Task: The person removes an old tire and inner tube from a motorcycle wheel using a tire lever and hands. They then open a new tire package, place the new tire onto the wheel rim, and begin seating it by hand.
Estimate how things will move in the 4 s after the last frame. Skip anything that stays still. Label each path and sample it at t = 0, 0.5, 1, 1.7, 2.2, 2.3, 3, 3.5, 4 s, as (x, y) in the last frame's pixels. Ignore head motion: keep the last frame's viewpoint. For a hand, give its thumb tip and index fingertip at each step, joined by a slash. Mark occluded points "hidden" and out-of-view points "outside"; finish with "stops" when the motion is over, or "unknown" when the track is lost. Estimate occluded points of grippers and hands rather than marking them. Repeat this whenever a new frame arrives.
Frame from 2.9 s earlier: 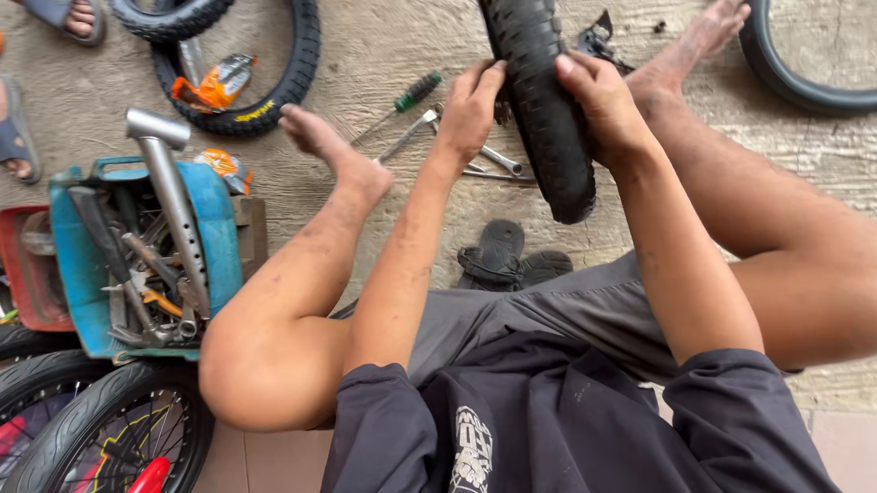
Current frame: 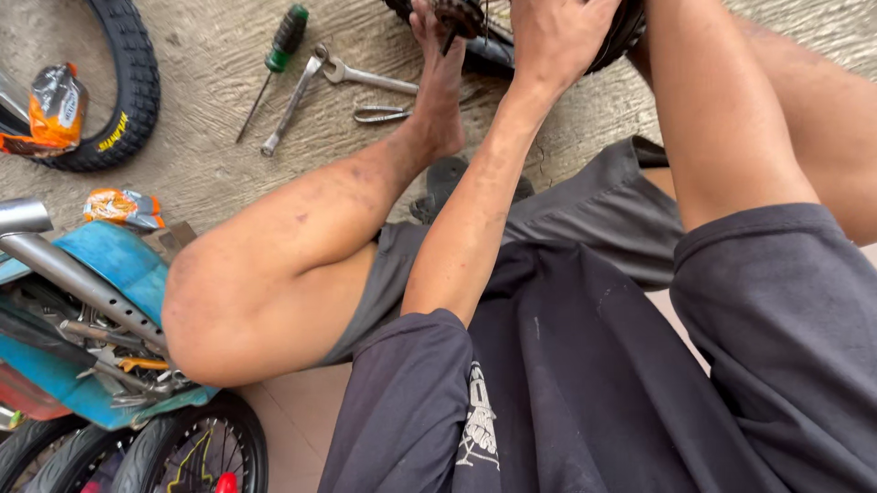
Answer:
wheel rim with colored spokes: hidden outside (364, 43) (265, 115) (179, 111) (179, 102) (372, 61) (419, 46) (423, 33)
orange plastic inner tube package: (49, 112) (49, 112) (49, 112) (49, 112) (49, 112) (49, 112) hidden hidden (106, 68)

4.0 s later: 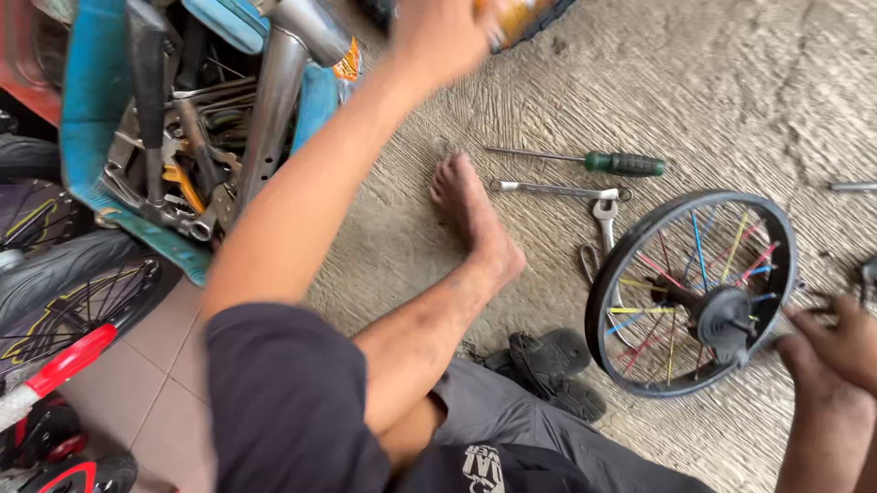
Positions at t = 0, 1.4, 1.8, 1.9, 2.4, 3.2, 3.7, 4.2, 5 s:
orange plastic inner tube package: (508, 18) (611, 225) (561, 236) (572, 254) (575, 289) (530, 324) (507, 262) (477, 232) (511, 229)
left hand: (517, 27)/(499, 10) (600, 237)/(599, 207) (563, 236)/(557, 213) (554, 248)/(556, 225) (532, 289)/(555, 259) (512, 340)/(530, 315) (489, 265)/(495, 252) (471, 234)/(469, 228) (533, 253)/(545, 228)
right hand: (780, 305)/(807, 301) (617, 269)/(605, 228) (557, 275)/(568, 267) (562, 272)/(560, 258) (536, 331)/(559, 286) (545, 309)/(543, 295) (505, 301)/(537, 276) (485, 269)/(516, 232) (539, 251)/(568, 219)

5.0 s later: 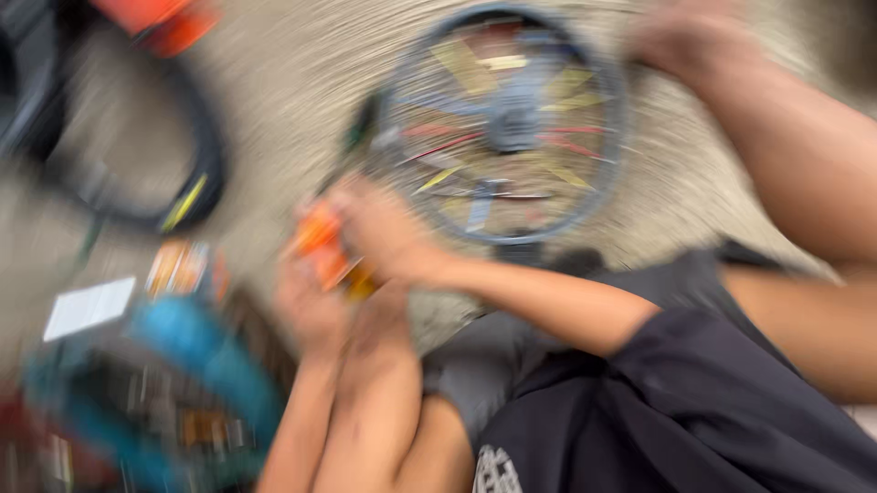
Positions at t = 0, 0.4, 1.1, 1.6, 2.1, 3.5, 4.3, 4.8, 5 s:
orange plastic inner tube package: (326, 244) (344, 222) (361, 246) (295, 273) (307, 250) (525, 382) (500, 175) (487, 160) (493, 191)
left hand: (330, 250)/(327, 225) (328, 217)/(332, 216) (252, 247)/(294, 239) (230, 253)/(266, 268) (284, 257)/(251, 243) (485, 368)/(509, 341) (489, 205)/(463, 170) (479, 196)/(464, 138) (486, 204)/(471, 142)
right hand: (344, 239)/(331, 202) (342, 213)/(355, 208) (397, 160)/(379, 157) (312, 255)/(284, 218) (344, 231)/(326, 216) (578, 155)/(558, 133) (506, 102)/(502, 59) (538, 119)/(521, 94) (527, 126)/(508, 106)

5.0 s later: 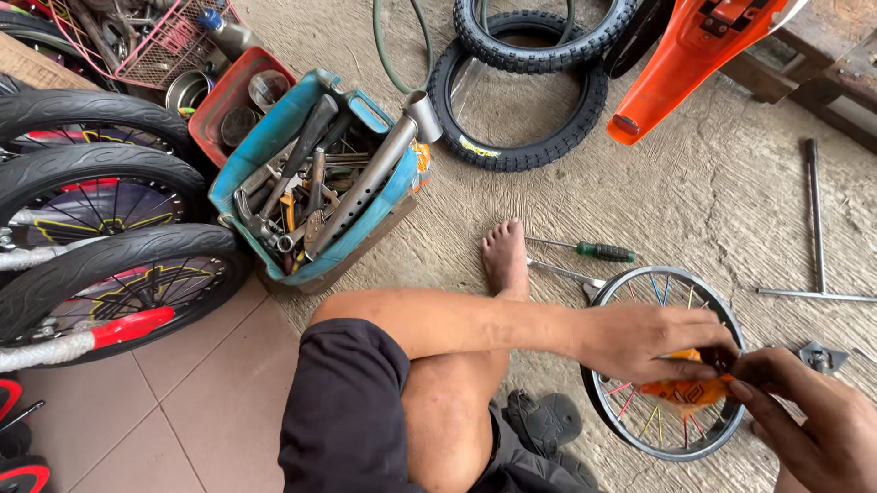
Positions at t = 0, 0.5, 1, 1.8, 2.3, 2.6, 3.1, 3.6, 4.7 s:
orange plastic inner tube package: (684, 383) (708, 352) (705, 361) (689, 379) (697, 445) outside outside (757, 455) (654, 274)
left hand: (707, 383)/(730, 356) (705, 346)/(726, 324) (700, 363)/(740, 327) (673, 348)/(688, 330) (696, 456)/(733, 423) (529, 236)/(518, 236) (532, 237)/(505, 239) (715, 381)/(721, 387) (637, 231)/(670, 227)
right hand: (737, 387)/(737, 369) (732, 361)/(741, 336) (736, 363)/(747, 334) (717, 388)/(715, 355) outside/(783, 469) outside (849, 392)/outside (725, 439)/(792, 431) (655, 346)/(665, 347)

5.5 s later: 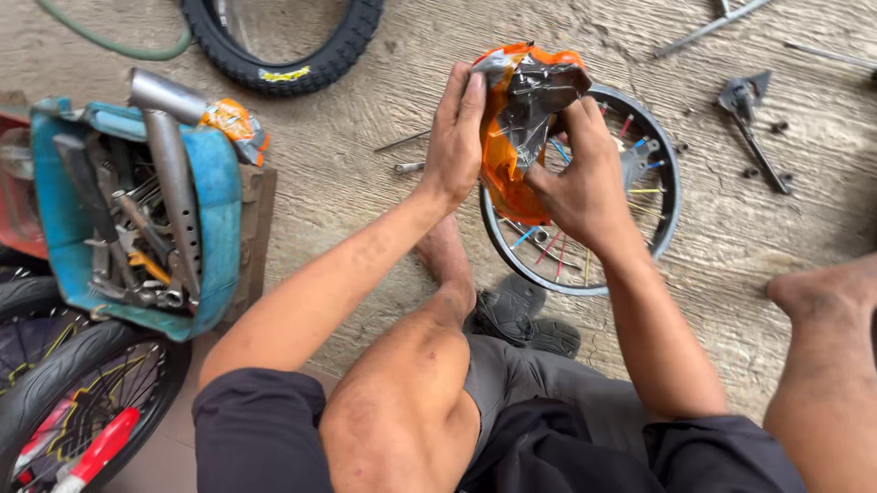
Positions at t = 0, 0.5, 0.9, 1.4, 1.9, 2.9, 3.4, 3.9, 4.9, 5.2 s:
orange plastic inner tube package: (528, 130) (517, 127) (354, 236) (303, 249) stops
folded black inner tube: (541, 99) (552, 138) (720, 47) (607, 85) outside (711, 123) (708, 105) (853, 190) stops
knobby black tire with yellow lettering: (281, 21) (281, 21) (281, 21) (281, 21) (281, 21) (281, 21) (281, 21) (252, 32) (743, 93) outside
left hand: (475, 82)/(504, 68) (443, 44)/(444, 58) (306, 172)/(297, 166) (546, 148)/(563, 125) (466, 229)/(465, 220) (448, 129)/(446, 115) (387, 70)/(336, 31) (307, 55)/(261, 3) outside outside
right hand: (533, 160)/(543, 104) (536, 191)/(548, 137) (682, 129)/(667, 96) (610, 129)/(599, 114) (824, 75)/(775, 78) (780, 150)/(737, 151) (875, 179)/(834, 172) (782, 204)/(805, 162) (796, 170)/(823, 105) outside/(859, 124)

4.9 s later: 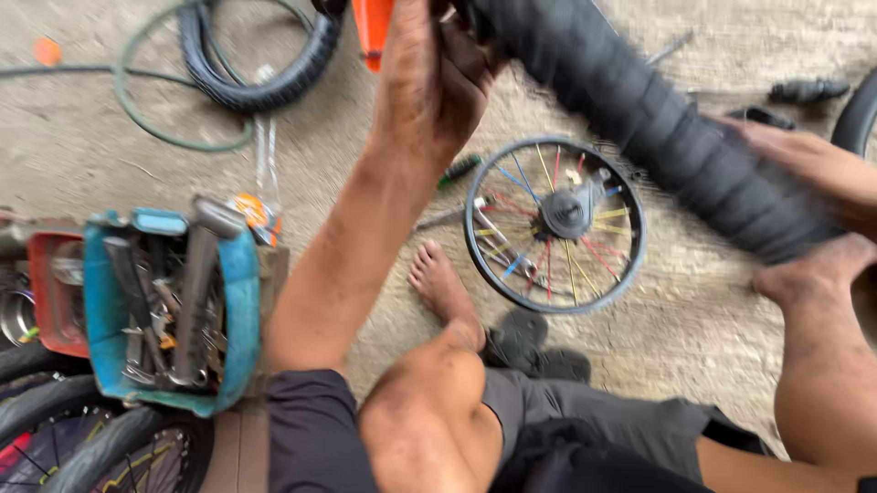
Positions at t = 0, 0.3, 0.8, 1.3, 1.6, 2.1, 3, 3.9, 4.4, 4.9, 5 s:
knobby black tire with yellow lettering: (644, 116) (609, 17) (581, 160) (570, 244) (558, 235) (559, 237) (603, 170) (470, 163) (540, 183) (581, 195) (591, 214)
left hand: outside outside (482, 145)/(443, 82) (530, 235)/(510, 190) (523, 245)/(506, 199) (474, 210)/(441, 169) (455, 174)/(429, 131) (526, 279)/(559, 217) unknown
right hand: (723, 172)/(731, 119) (806, 144)/(744, 125) (843, 109)/(724, 165) (699, 176)/(668, 214) (679, 187)/(658, 214) (659, 162)/(667, 195) (762, 149)/(695, 157) (538, 304)/(479, 258) (638, 155)/(550, 118) (742, 100)/(695, 127) (719, 121)/(689, 145)

